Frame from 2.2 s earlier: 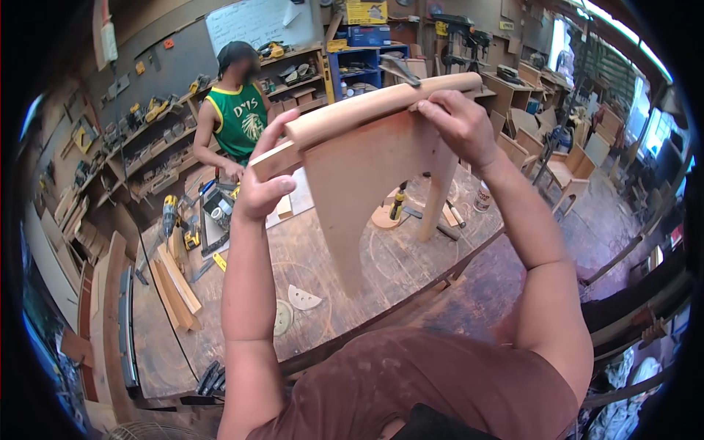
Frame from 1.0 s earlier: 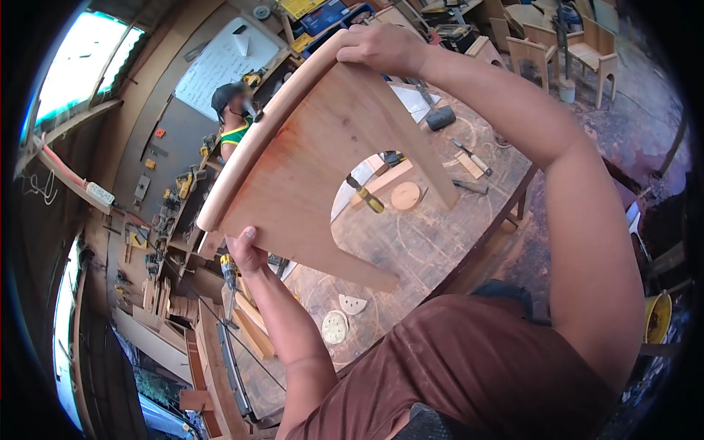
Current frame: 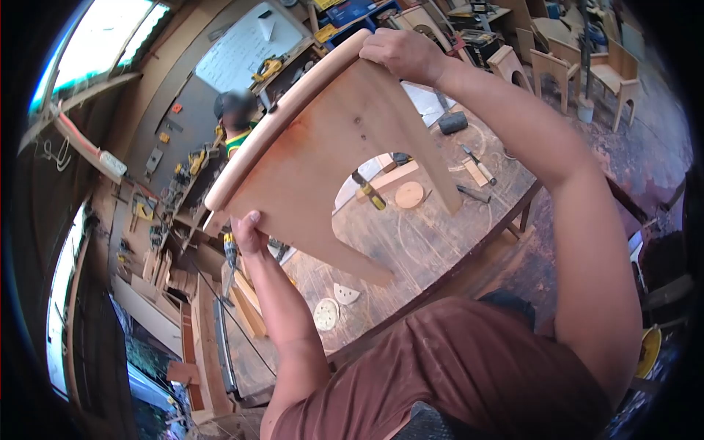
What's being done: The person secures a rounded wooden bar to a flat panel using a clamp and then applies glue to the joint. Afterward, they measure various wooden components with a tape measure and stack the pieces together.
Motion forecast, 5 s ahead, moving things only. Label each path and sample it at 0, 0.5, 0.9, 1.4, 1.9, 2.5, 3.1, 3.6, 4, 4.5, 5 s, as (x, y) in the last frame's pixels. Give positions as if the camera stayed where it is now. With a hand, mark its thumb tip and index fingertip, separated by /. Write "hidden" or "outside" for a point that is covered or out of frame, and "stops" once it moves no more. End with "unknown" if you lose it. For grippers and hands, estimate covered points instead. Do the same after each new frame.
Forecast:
arched wooden panel with clamped rounded bar: (324, 152) (308, 162) (304, 207) (325, 154) (329, 146) (317, 154) (316, 154) (331, 161) (321, 172) (339, 162) (287, 228)
left hand: (256, 212)/(247, 181) (253, 212)/(245, 182) (255, 221)/(244, 186) (256, 215)/(247, 183) (250, 221)/(239, 198) (244, 225)/(238, 209) (242, 229)/(238, 213) (264, 233)/(255, 213) (291, 232)/(287, 211) (285, 239)/(281, 218) (279, 302)/(276, 289)
right hand: (378, 56)/(366, 54) (232, 225)/(228, 223) (256, 191)/(246, 190) (461, 84)/(462, 81) (460, 137)/(462, 135) (471, 202)/(468, 212) (639, 243)/(612, 259) (486, 269)/(451, 267) (451, 224)/(452, 226) (441, 152)/(443, 149) (364, 150)/(369, 140)

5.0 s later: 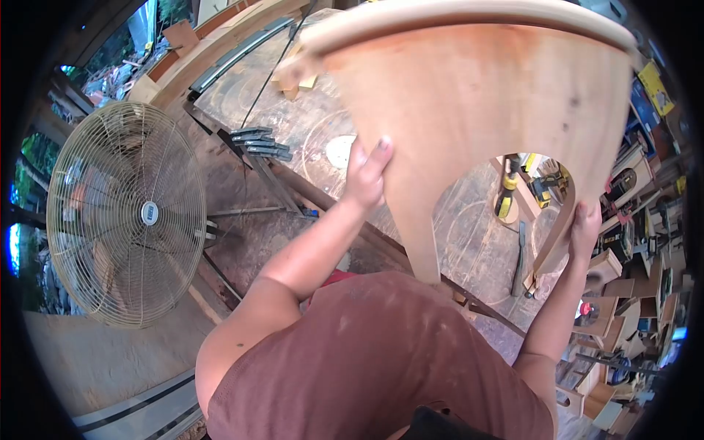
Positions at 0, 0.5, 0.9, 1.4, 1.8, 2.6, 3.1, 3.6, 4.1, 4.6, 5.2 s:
arched wooden panel with clamped rounded bar: (484, 110) (392, 165) (381, 161) (383, 152) (380, 143) (390, 125) (371, 146) (358, 155) (426, 159) stops
small flat wood strip: hidden hidden hidden hidden hidden hidden hidden hidden (636, 279) (599, 365) (597, 297)
left hand: (390, 140)/(394, 116) (357, 213)/(369, 210) (356, 211)/(370, 216) (362, 204)/(367, 221) (367, 195)/(369, 218) (368, 201)/(370, 223) (361, 213)/(367, 218) (356, 224)/(358, 223) (452, 249)/(446, 231) (609, 362)/(610, 354) (598, 298)/(598, 294)
right hand: (580, 197)/(579, 188) (486, 161)/(496, 157) (467, 145)/(481, 141) (464, 139)/(482, 135) (461, 126)/(479, 122) (512, 133)/(519, 130) (592, 203)/(594, 203) (572, 176)/(573, 179) (630, 287)/(628, 280) (589, 372)/(591, 364) (608, 332)/(606, 329)

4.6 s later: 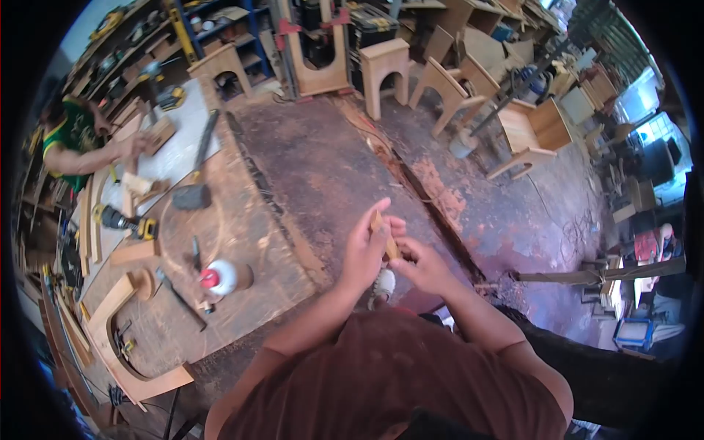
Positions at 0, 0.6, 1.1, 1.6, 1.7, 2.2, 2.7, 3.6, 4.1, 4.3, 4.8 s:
small flat wood strip: (386, 236) (356, 120) (363, 72) (363, 64) (364, 63) (351, 68) (351, 68) hidden hidden hidden hidden
left hand: (385, 223)/(383, 197) (357, 118)/(355, 115) (362, 71)/(360, 71) (362, 67)/(362, 65) (361, 67)/(362, 65) (361, 63)/(361, 63) (363, 64)/(363, 61) (366, 73)/(366, 72) (386, 127)/(387, 132) (385, 131)/(385, 135) (391, 107)/(389, 115)
right hand: (389, 260)/(384, 238) (421, 118)/(418, 116) (385, 58)/(382, 55) (374, 60)/(364, 52) stops

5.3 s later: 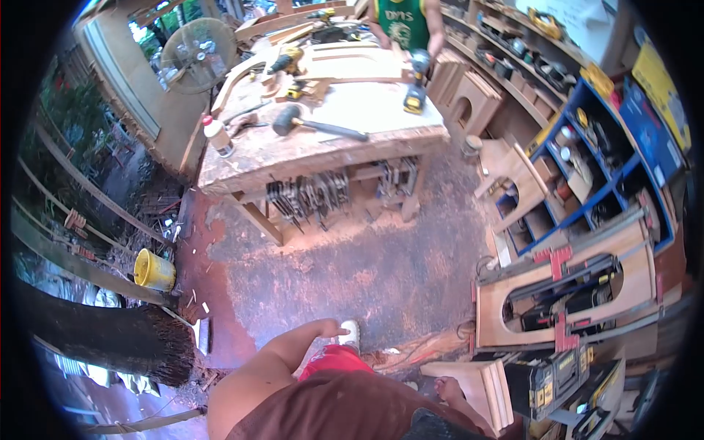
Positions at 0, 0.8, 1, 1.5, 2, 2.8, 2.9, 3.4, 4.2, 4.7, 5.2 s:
small flat wood strip: hidden hidden hidden hidden hidden (296, 84) (291, 95) hidden hidden (275, 99) (275, 99)
left hand: (349, 330)/(338, 330) (294, 266)/(292, 271) (288, 240)/(287, 248) (308, 164)/(306, 166) (331, 210)/(332, 209) (294, 61)/(299, 81) (277, 79)/(300, 84) (340, 144)/(340, 137) (287, 101)/(285, 98) (301, 106)/(296, 102) (302, 107)/(297, 106)
right hand: (438, 379)/(438, 379) (430, 259)/(438, 263) (419, 210)/(422, 212) (401, 243)/(400, 251) (374, 332)/(378, 341) (418, 324)/(421, 328) (419, 330)/(420, 335) (420, 313)/(419, 316) (356, 72)/(358, 78) (338, 37)/(342, 38) (346, 38)/(358, 32)

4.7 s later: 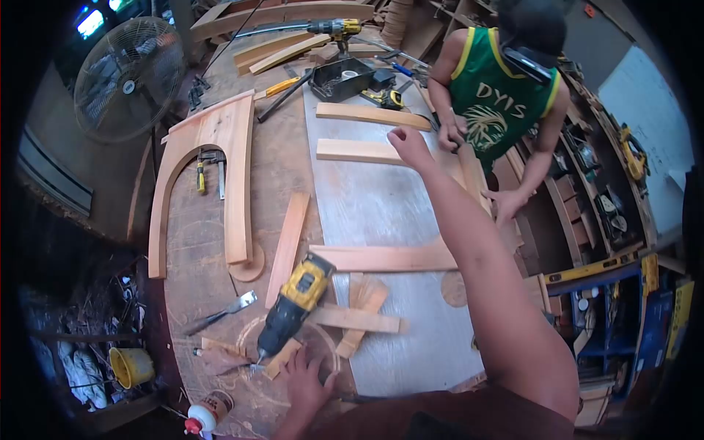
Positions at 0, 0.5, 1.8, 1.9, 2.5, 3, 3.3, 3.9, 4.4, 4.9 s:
black and yellow tape measure: (389, 99) (387, 96) outside outside outside outside outside outside stops
left hand: (335, 375)/(320, 356) (333, 368)/(321, 353) outside/(447, 429) outside/(448, 439) outside outside outside outside outside outside
right hand: (387, 133)/(392, 133) (379, 96)/(401, 85) outside/(477, 431) outside outside outside outside outside stops

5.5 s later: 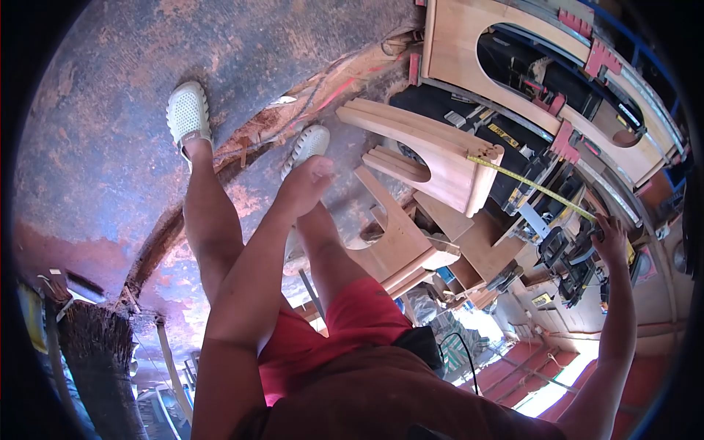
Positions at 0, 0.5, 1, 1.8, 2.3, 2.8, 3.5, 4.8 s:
black and yellow tape measure: (601, 225) (602, 225) (604, 228) (603, 230) (602, 230) (602, 227) (523, 286) hidden
left hand: (331, 175)/(329, 161) (330, 173)/(330, 157) (329, 173)/(331, 158) (327, 176)/(329, 160) (326, 176)/(329, 160) (330, 174)/(330, 158) (210, 274)/(188, 251) unknown
right hand: (599, 236)/(601, 211) (600, 235)/(602, 211) (601, 238)/(603, 214) (600, 238)/(603, 214) (600, 238)/(602, 214) (600, 237)/(602, 213) (506, 301)/(515, 266) unknown

